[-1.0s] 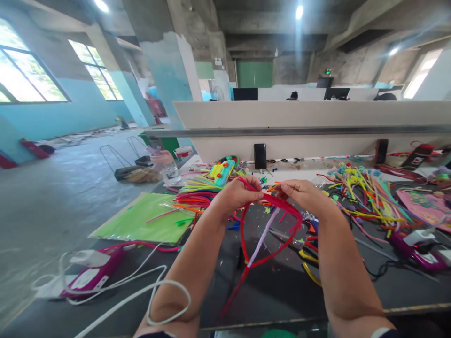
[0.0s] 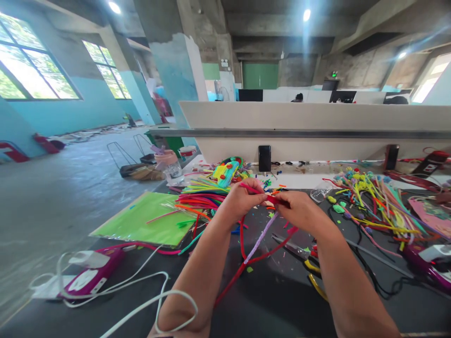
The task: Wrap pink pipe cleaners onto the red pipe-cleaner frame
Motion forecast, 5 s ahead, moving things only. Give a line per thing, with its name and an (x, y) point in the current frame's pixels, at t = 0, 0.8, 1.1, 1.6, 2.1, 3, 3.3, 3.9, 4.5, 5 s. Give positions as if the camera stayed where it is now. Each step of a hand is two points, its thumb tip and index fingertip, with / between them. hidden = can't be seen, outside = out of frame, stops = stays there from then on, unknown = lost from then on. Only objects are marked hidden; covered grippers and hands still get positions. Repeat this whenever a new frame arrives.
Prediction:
red pipe-cleaner frame with lilac centre: (258, 243) (261, 242) (264, 244) (276, 245) (279, 243) (278, 241) (289, 247) (282, 244) (289, 250) (283, 238)
left hand: (270, 197)/(263, 195) (268, 197)/(261, 194) (274, 199)/(267, 197) (276, 196)/(270, 198) (261, 182)/(251, 171) (279, 196)/(277, 202) (286, 199)/(281, 206) (279, 201)/(282, 200) (284, 199)/(279, 206) (283, 201)/(287, 194)
right hand: (279, 204)/(272, 208) (282, 202)/(284, 210) (279, 202)/(280, 207) (279, 200)/(278, 206) (284, 195)/(280, 199) (283, 195)/(282, 201) (286, 196)/(285, 203) (289, 196)/(285, 202) (285, 198)/(284, 208) (291, 193)/(289, 200)

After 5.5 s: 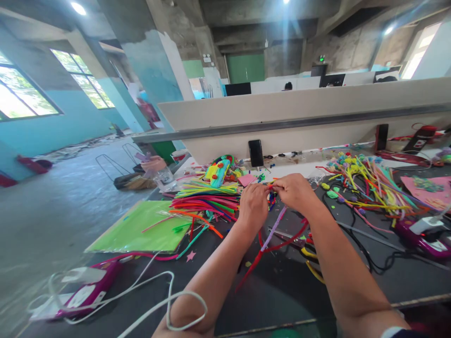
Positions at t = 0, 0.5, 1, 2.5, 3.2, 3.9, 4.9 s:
red pipe-cleaner frame with lilac centre: (272, 232) (287, 241) (281, 237) (267, 215) (255, 214) (264, 226) (271, 242)
left hand: (267, 191)/(271, 190) (272, 194)/(267, 206) (271, 196)/(271, 195) (250, 199)/(249, 194) (245, 183)/(244, 187) (254, 206)/(252, 201) (246, 201)/(239, 204)
right hand: (274, 188)/(274, 192) (275, 191)/(274, 197) (277, 189)/(276, 196) (279, 176)/(277, 172) (269, 185)/(274, 176) (278, 198)/(275, 186) (288, 179)/(285, 181)

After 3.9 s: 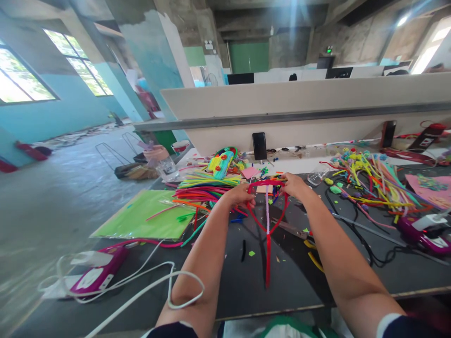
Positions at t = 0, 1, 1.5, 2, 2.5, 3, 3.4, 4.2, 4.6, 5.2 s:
red pipe-cleaner frame with lilac centre: (268, 218) (274, 234) (274, 234) (274, 234) (274, 234) (274, 234) (274, 234) (273, 235) (273, 237) (276, 237)
pink pipe cleaner: hidden hidden hidden hidden (266, 168) (278, 177) (290, 156) (303, 174) (303, 182) (297, 191)
left hand: (259, 198)/(256, 193) (250, 193)/(243, 196) unknown
right hand: (282, 191)/(279, 179) (294, 172)/(291, 174) (301, 169)/(297, 172) (299, 171)/(297, 174) (287, 174)/(280, 171) (280, 179)/(273, 174) (294, 166)/(290, 160) (305, 160)/(302, 167) (304, 165)/(305, 175) (301, 183)/(300, 187)

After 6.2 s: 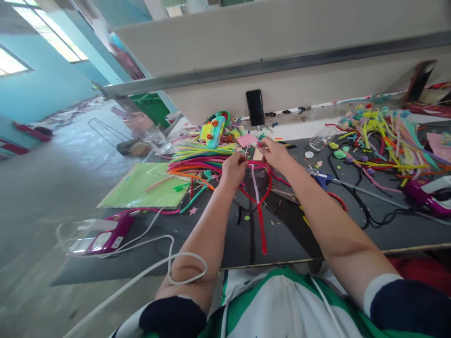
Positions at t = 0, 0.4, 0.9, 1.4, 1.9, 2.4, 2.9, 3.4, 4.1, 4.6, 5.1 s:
red pipe-cleaner frame with lilac centre: (256, 192) (263, 193) (267, 198) (269, 199) (270, 201) (270, 203) (271, 203) (270, 203) (268, 201) (266, 200) (263, 199)
pink pipe cleaner: (256, 150) (253, 161) (255, 163) (267, 159) (275, 157) (270, 159) (270, 160) (268, 160) (271, 158) (264, 157) (266, 155)
left hand: (245, 164)/(247, 162) (250, 163)/(249, 157) (256, 171)/(251, 156) unknown
right hand: (261, 150)/(258, 147) (257, 163)/(253, 162) (257, 165)/(256, 166) (266, 147)/(269, 152) (278, 139)/(277, 142) (271, 147)/(270, 151) (268, 143)/(269, 149) (266, 144)/(267, 149) (269, 143)/(268, 147) stops

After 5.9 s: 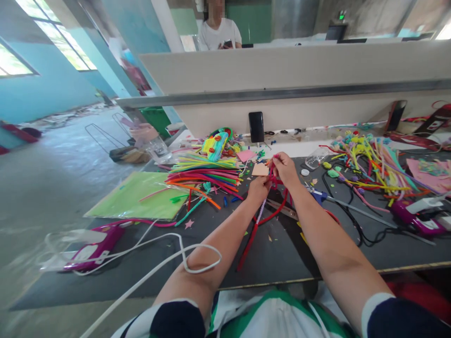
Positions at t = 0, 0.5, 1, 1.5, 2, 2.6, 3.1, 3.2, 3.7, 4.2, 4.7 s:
red pipe-cleaner frame with lilac centre: (261, 211) (261, 212) (259, 213) (260, 212) (261, 211) (260, 211) (261, 210) (261, 210) (265, 206) (278, 203) (282, 212)
pink pipe cleaner: (272, 175) (273, 175) (271, 175) (269, 173) (271, 175) (269, 175) (268, 177) (267, 179) (269, 172) (287, 164) (294, 172)
left hand: (271, 183)/(273, 180) (272, 185)/(273, 179) (271, 184)/(269, 187) (270, 184)/(269, 185) (269, 184)/(267, 185) (268, 183)/(268, 182) (266, 176)/(266, 180) (263, 173)/(264, 183) (259, 171)/(260, 179) (267, 163)/(255, 146) (255, 173)/(285, 178)
right hand: (273, 158)/(273, 161) (275, 156)/(274, 158) (266, 161)/(265, 162) (270, 162)/(272, 153) (273, 181)/(273, 179) (270, 180)/(268, 178) (272, 178)/(270, 177) (272, 177)/(270, 176) (281, 170)/(280, 172) (307, 165)/(304, 166) (307, 175)/(306, 173)

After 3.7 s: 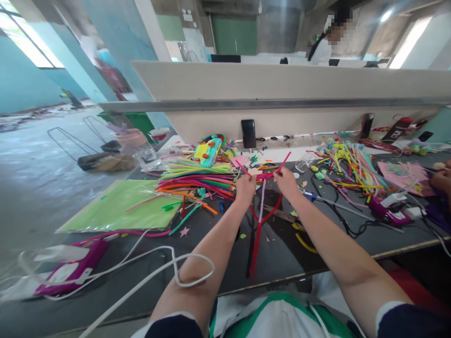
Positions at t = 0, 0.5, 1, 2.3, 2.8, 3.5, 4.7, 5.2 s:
red pipe-cleaner frame with lilac centre: (261, 208) (276, 203) (281, 210) (272, 222) (273, 221) (271, 224) (267, 221) (263, 220)
pink pipe cleaner: (264, 176) (284, 167) (289, 175) (276, 189) (278, 189) (281, 187) (276, 188) (276, 188)
left hand: (255, 175)/(256, 183) (266, 167)/(254, 151) (258, 175)/(282, 180) (280, 191)/(280, 194) (283, 195)/(279, 199) (283, 190)/(277, 192) (273, 193)/(272, 190) (273, 188)/(269, 190)
right hand: (275, 174)/(274, 175) (301, 168)/(298, 168) (301, 176)/(300, 174) (284, 195)/(284, 196) (284, 198)/(285, 200) (285, 195)/(285, 198) (280, 188)/(277, 190) (278, 190)/(275, 192)

